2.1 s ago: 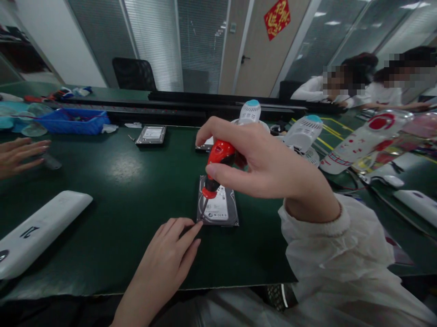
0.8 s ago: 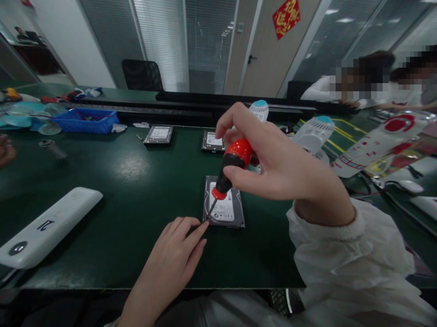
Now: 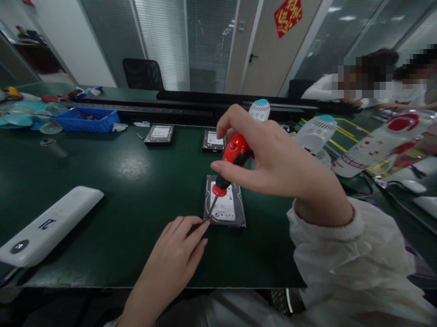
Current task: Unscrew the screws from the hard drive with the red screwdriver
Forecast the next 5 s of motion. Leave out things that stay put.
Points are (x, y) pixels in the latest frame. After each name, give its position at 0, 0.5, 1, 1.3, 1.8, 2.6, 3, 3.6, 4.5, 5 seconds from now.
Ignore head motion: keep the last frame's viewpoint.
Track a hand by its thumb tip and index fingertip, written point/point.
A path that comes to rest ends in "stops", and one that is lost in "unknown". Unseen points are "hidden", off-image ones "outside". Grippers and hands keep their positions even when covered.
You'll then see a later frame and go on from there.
right hand: (215, 164)/(217, 142) (217, 166)/(218, 150) (212, 172)/(214, 149) (222, 173)/(215, 147) (225, 169)/(220, 153) (214, 168)/(215, 152) (220, 169)/(216, 151) (213, 168)/(220, 142) (215, 170)/(220, 147) (219, 170)/(215, 154)

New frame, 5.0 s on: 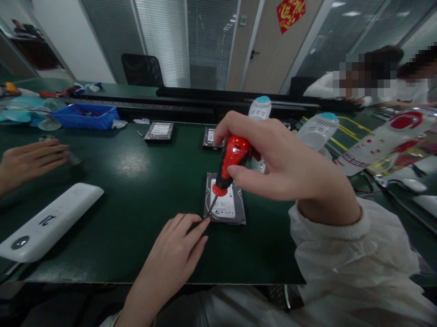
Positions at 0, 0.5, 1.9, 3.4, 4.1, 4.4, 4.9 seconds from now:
right hand: (220, 167)/(216, 151) (213, 166)/(218, 149) (221, 164)/(220, 144) (222, 170)/(221, 148) (220, 164)/(224, 141) (213, 165)/(225, 146) (216, 166)/(223, 145)

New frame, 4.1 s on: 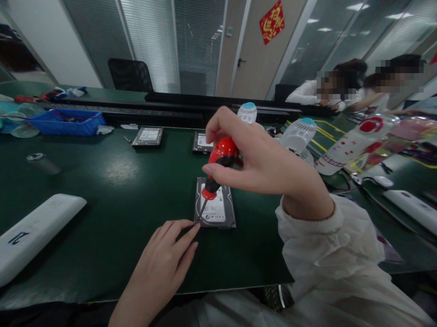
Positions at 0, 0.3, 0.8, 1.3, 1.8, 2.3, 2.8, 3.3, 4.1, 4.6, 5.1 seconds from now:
right hand: (206, 168)/(208, 146) (198, 170)/(210, 151) (201, 171)/(208, 150) (212, 172)/(209, 151) (203, 168)/(209, 147) (200, 168)/(206, 153) (204, 171)/(210, 153) (205, 177)/(206, 154) (199, 173)/(206, 159) (204, 170)/(201, 157) (208, 169)/(199, 157)

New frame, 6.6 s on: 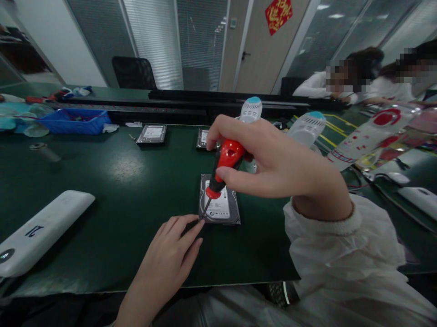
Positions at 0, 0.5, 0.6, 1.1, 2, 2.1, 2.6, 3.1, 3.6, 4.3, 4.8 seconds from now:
right hand: (213, 170)/(210, 153) (209, 170)/(211, 152) (205, 170)/(215, 155) (213, 169)/(215, 152) (214, 169)/(213, 149) (221, 173)/(214, 149) (219, 168)/(211, 149) (207, 173)/(206, 145) (203, 172)/(209, 145) (216, 173)/(210, 146) (215, 170)/(207, 150)

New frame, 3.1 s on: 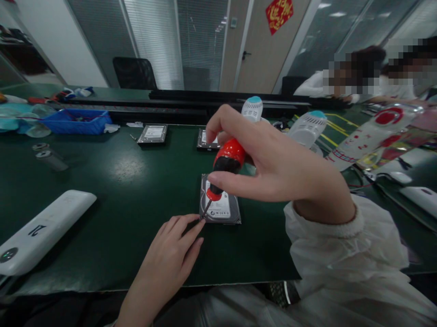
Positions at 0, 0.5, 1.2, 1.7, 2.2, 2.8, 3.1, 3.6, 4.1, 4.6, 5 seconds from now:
red and black screwdriver: (221, 174) (221, 175) (223, 177) (221, 176) (224, 173) (225, 174) (225, 175) (223, 176) (224, 175) (228, 177) (232, 175)
right hand: (207, 173)/(207, 145) (204, 172)/(210, 145) (217, 173)/(211, 146) (215, 170)/(208, 151) (207, 170)/(216, 145) (208, 172)/(215, 146) (206, 176)/(216, 145) (214, 171)/(211, 150) (202, 177)/(213, 147) (200, 180)/(217, 154) (216, 175)/(224, 161)

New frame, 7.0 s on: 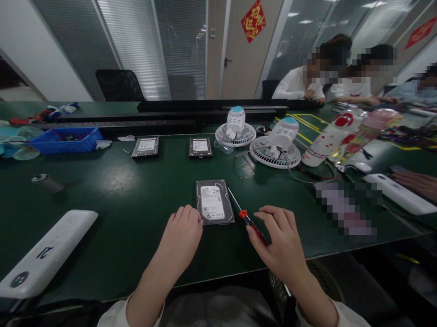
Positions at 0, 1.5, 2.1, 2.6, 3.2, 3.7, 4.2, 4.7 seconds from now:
red and black screwdriver: (249, 223) (249, 221) (251, 223) (258, 227) (293, 120) (235, 145) (233, 149) (216, 149)
hard drive with white label: (214, 202) (214, 202) (214, 202) (214, 202) (214, 202) (219, 202) (226, 202) (227, 203)
left hand: (197, 220)/(198, 225) (217, 240)/(222, 250) unknown
right hand: (251, 224)/(255, 217) (250, 178)/(249, 181) (267, 218)/(246, 216) (260, 230)/(250, 229) (294, 103)/(320, 97) (237, 134)/(251, 131) (225, 148)/(254, 138) (217, 156)/(234, 130)

